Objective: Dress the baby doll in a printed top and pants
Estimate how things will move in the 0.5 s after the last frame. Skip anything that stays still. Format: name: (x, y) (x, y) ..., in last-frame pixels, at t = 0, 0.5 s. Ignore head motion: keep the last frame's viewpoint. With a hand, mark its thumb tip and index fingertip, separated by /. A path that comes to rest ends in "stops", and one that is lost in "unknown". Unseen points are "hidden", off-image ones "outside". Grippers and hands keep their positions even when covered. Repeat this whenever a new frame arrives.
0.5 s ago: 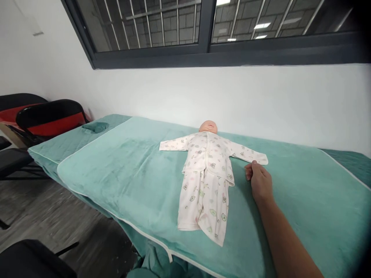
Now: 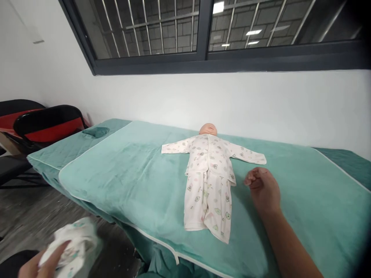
right hand: (257, 172)/(251, 176) (236, 213)/(201, 172)

